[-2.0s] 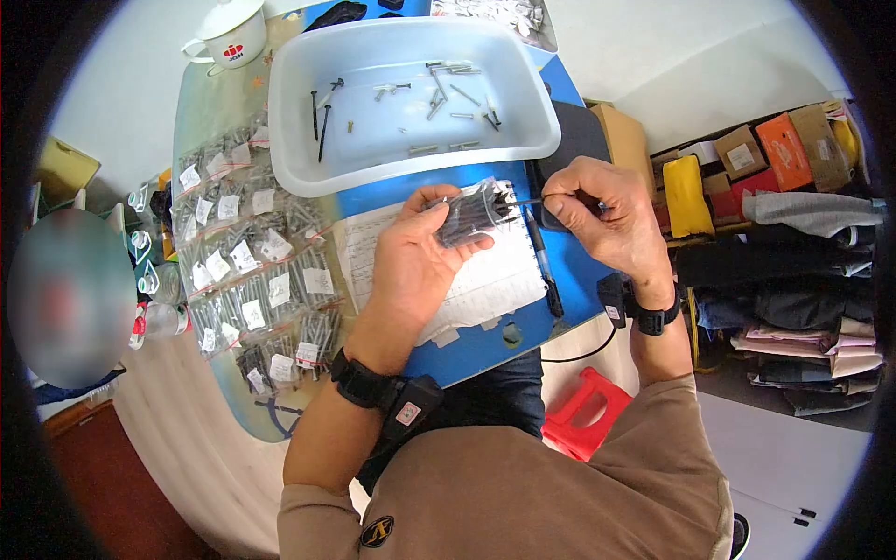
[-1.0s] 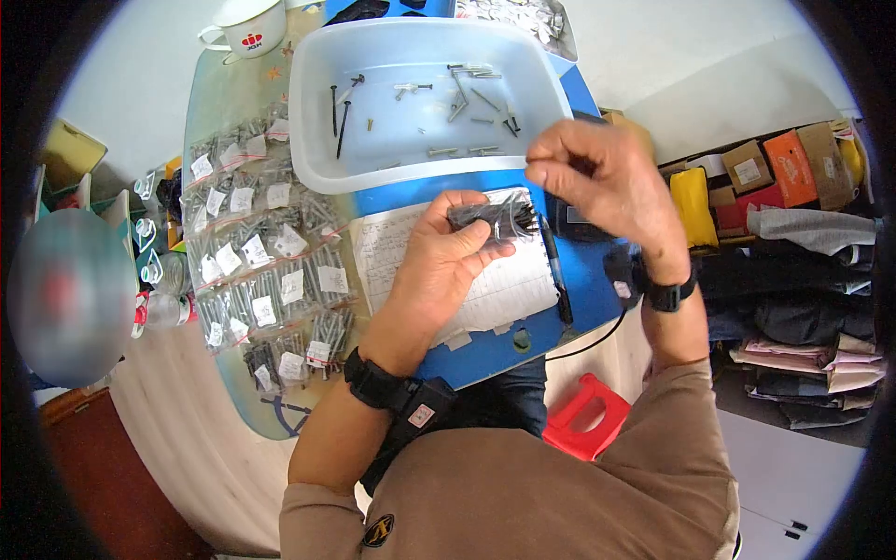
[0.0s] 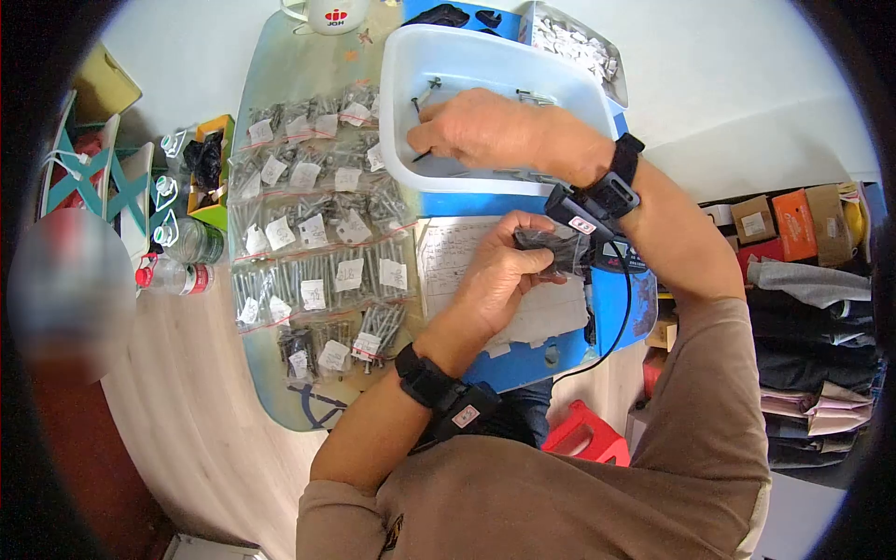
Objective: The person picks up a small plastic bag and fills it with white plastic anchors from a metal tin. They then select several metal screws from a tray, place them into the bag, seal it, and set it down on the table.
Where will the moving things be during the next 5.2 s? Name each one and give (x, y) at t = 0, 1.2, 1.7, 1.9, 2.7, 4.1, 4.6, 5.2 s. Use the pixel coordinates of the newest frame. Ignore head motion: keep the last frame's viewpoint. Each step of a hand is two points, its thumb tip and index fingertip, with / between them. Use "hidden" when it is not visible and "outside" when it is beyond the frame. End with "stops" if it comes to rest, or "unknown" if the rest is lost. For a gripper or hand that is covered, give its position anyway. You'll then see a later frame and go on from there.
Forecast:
long black screw: (426, 153) (623, 219) (619, 215) (613, 219) (601, 227) (610, 230) (589, 233) hidden
left hand: (553, 251)/(552, 225) (544, 243)/(549, 221) (545, 243)/(550, 220) (541, 243)/(548, 222) (544, 241)/(546, 221) (531, 227)/(539, 219) stops
right hand: (446, 149)/(427, 144) (632, 212)/(642, 196) (622, 214)/(635, 201) (617, 219)/(631, 205) (607, 227)/(620, 217) (621, 224)/(619, 223) (604, 235)/(606, 230) (594, 235)/(589, 231)

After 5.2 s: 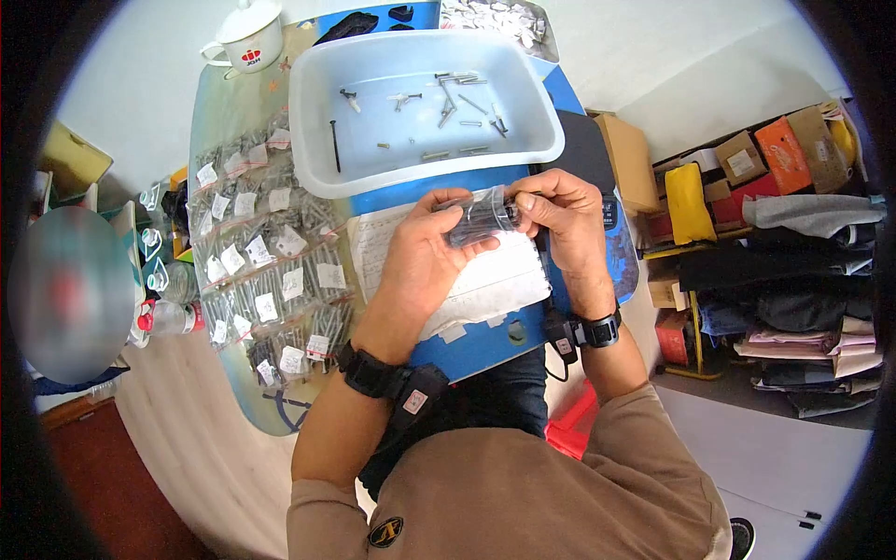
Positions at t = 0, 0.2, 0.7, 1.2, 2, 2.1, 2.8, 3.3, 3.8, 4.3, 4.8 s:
long black screw: (335, 146) (335, 146) (335, 146) (335, 146) (335, 146) (335, 146) (429, 79) (562, 203) (555, 202) (550, 210) (548, 222)
left hand: (454, 206)/(462, 192) (468, 215)/(478, 198) (460, 211)/(472, 198) (468, 213)/(478, 198) (474, 215)/(477, 199) (475, 213)/(477, 197) (467, 207)/(471, 195) (467, 209)/(472, 193) stops
right hand: (521, 196)/(517, 193) (534, 194)/(532, 193) (517, 208)/(516, 202) (523, 202)/(504, 197) (366, 129)/(334, 129) (356, 133)/(327, 137) (433, 88)/(408, 73) (569, 198)/(564, 188) (567, 197)/(553, 196) (560, 208)/(549, 201) (562, 222)/(552, 214)

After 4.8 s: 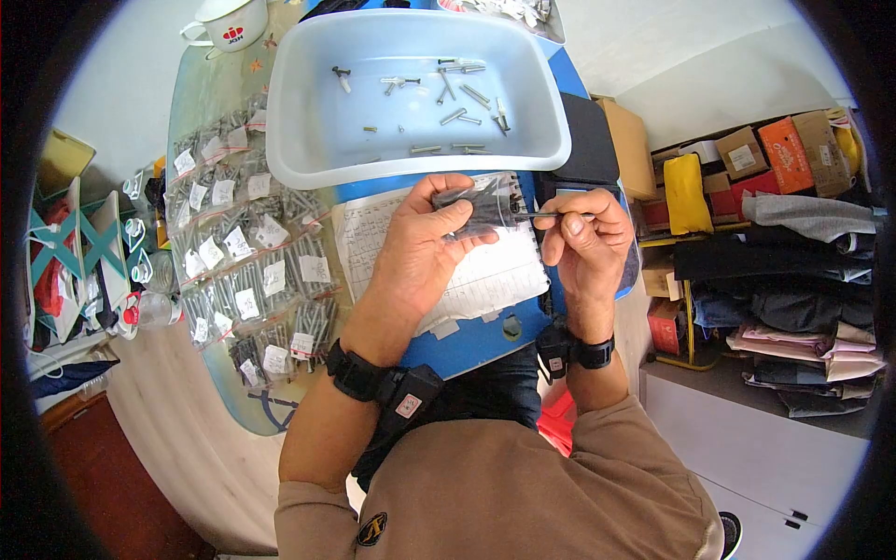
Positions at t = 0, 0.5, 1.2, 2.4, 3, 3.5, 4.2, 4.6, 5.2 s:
long black screw: (552, 214) (548, 210) (547, 209) (539, 210) (531, 212) (528, 207) (522, 204) (521, 204) hidden
right hand: (568, 215)/(557, 206) (560, 208)/(553, 204) (552, 205)/(542, 204) (535, 205)/(534, 213) (529, 208)/(524, 211) (525, 203)/(520, 209) (520, 200)/(511, 207) (520, 200)/(509, 208) unknown

